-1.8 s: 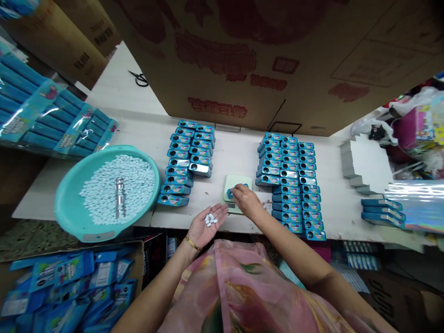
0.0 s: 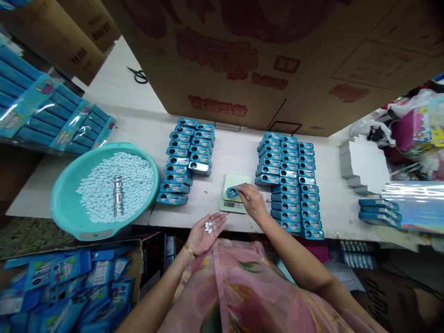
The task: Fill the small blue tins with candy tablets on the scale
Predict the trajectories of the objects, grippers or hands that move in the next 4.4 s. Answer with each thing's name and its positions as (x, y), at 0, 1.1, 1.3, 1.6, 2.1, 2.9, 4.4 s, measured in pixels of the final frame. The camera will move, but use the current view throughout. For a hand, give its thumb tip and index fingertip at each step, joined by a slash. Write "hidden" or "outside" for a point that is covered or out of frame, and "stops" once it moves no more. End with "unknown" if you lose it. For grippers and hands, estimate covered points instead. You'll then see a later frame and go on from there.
small blue candy tin: (236, 191) (236, 191) (236, 191) (235, 191) (234, 192) (196, 174) (198, 175)
handful of white candy tablets: (208, 227) (188, 228) (190, 229) (192, 228) (187, 230) (183, 226) (204, 233)
left hand: (212, 216)/(219, 214) (188, 224)/(190, 221) (189, 224)/(192, 221) (191, 223)/(194, 220) (187, 223)/(189, 221) (183, 222)/(185, 219) (202, 221)/(211, 218)
right hand: (240, 192)/(235, 190) (240, 198)/(236, 181) (240, 194)/(237, 182) (239, 188)/(236, 185) (242, 195)/(235, 185) (209, 180)/(201, 174) (209, 232)/(202, 228)

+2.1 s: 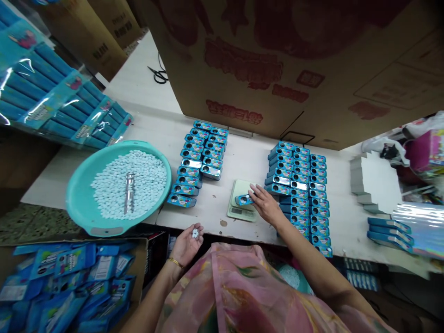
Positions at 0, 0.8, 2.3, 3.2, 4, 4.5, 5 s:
small blue candy tin: (245, 200) (209, 178) stops
handful of white candy tablets: (196, 234) (192, 230) (214, 239) hidden hidden hidden hidden
left hand: (196, 227)/(198, 225) (192, 226)/(194, 223) (212, 227)/(222, 225) (226, 208)/(225, 204) (158, 192)/(151, 186) (153, 183)/(150, 186) (108, 194)/(114, 198)
right hand: (253, 203)/(246, 193) (222, 186)/(214, 179) (217, 238)/(211, 234) (265, 204)/(259, 201) (239, 170)/(238, 174) (251, 198)/(247, 198) (246, 228)/(241, 228)

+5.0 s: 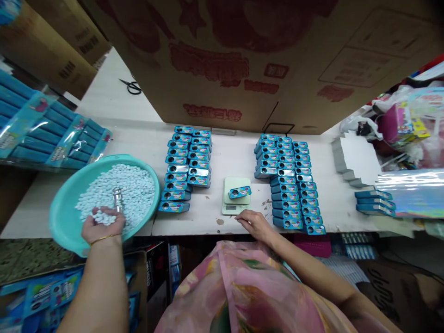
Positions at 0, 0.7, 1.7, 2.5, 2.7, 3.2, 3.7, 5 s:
small blue candy tin: (240, 192) (240, 192) (240, 192) (239, 193) (237, 193) (197, 190) stops
small blue candy tin: (268, 171) (268, 171) (268, 171) (268, 171) (268, 171) (268, 171) (255, 181) (241, 194)
handful of white candy tablets: (104, 217) (207, 222) (205, 224) (200, 236) (196, 239) (188, 239) (201, 233) (200, 235)
left hand: (93, 213)/(100, 216) (208, 210)/(211, 205) (204, 215)/(206, 212) (200, 228)/(202, 222) (195, 231)/(197, 225) (188, 231)/(190, 223) (202, 225)/(204, 219) (201, 227)/(204, 221)
right hand: (239, 221)/(234, 222) (212, 221)/(206, 214) (248, 190)/(242, 189) (247, 197)/(244, 182) (242, 197)/(237, 188) (222, 187)/(218, 181) (259, 183)/(255, 184) (250, 197)/(249, 188)

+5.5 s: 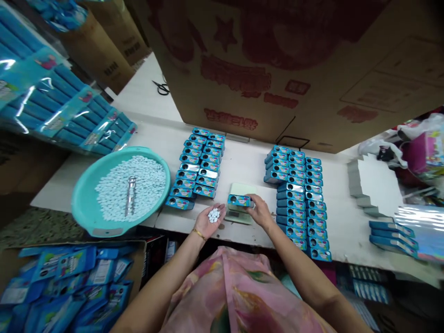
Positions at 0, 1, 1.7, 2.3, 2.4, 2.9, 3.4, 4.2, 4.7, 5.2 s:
small blue candy tin: (239, 201) (244, 204) (247, 202) (247, 201) (247, 201) (245, 201) (233, 209) (245, 201) stops
handful of white candy tablets: (214, 215) (226, 206) (212, 222) (200, 233) (200, 232) (210, 221) (220, 207) (205, 227) (200, 234) (202, 233)
left hand: (214, 206)/(217, 204) (227, 198)/(229, 197) (212, 213)/(214, 210) (199, 225)/(203, 221) (200, 225)/(204, 220) (210, 213)/(214, 210) (221, 199)/(224, 198) (206, 220)/(208, 216) (202, 227)/(204, 224) (203, 226)/(205, 223)
right hand: (248, 207)/(244, 197) (252, 210)/(245, 198) (251, 207)/(252, 196) (270, 205)/(271, 197) (266, 205)/(268, 197) (249, 208)/(248, 198) (239, 215)/(231, 204) (256, 209)/(260, 194) (272, 203)/(269, 199) (260, 209)/(259, 202)

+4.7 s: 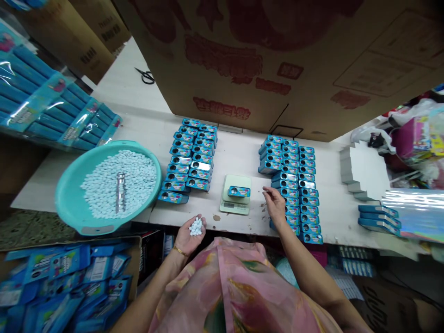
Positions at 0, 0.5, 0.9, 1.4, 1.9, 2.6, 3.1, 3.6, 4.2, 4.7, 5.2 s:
small blue candy tin: (239, 191) (239, 191) (239, 191) (207, 198) (195, 193) stops
small blue candy tin: (272, 166) (272, 166) (272, 166) (272, 166) (272, 166) (272, 167) (268, 168) (255, 175) (238, 189) stops
handful of white candy tablets: (196, 227) (197, 226) (200, 224) (188, 231) (189, 222) (182, 229) (198, 223) (199, 224) (202, 227) (205, 224) (214, 206)
left hand: (197, 220)/(199, 216) (198, 219)/(200, 216) (199, 218)/(202, 215) (188, 222)/(190, 219) (190, 211)/(191, 211) (183, 220)/(186, 217) (199, 214)/(202, 212) (199, 215)/(203, 213) (205, 218)/(209, 215) (210, 214)/(216, 210) (214, 198)/(217, 195)
right hand: (266, 193)/(263, 189) (254, 199)/(253, 192) (249, 200)/(249, 190) (212, 203)/(210, 192) (191, 215)/(189, 213) (266, 170)/(265, 165) (268, 169)/(266, 167) (261, 177)/(259, 177) (208, 232)/(201, 231) (211, 225)/(206, 223) (236, 192)/(231, 190)

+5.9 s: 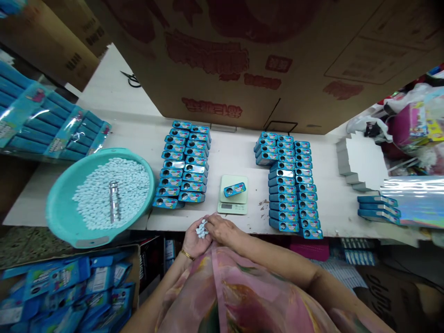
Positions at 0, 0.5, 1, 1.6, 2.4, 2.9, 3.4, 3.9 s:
handful of white candy tablets: (202, 229) (212, 210) (205, 212) (205, 238) (218, 204) (199, 214) (205, 230) (208, 216)
left hand: (205, 219)/(210, 214) (212, 201)/(215, 198) (204, 205)/(208, 202) (209, 226)/(212, 221) (220, 195)/(224, 190) (199, 205)/(203, 199) (206, 219)/(212, 213) (209, 206)/(216, 201)
right hand: (210, 228)/(206, 226) (221, 208)/(217, 205) (236, 191)/(230, 190) (214, 237)/(206, 230) (232, 193)/(228, 192) (250, 189)/(244, 187) (214, 229)/(207, 223) (231, 194)/(226, 191)

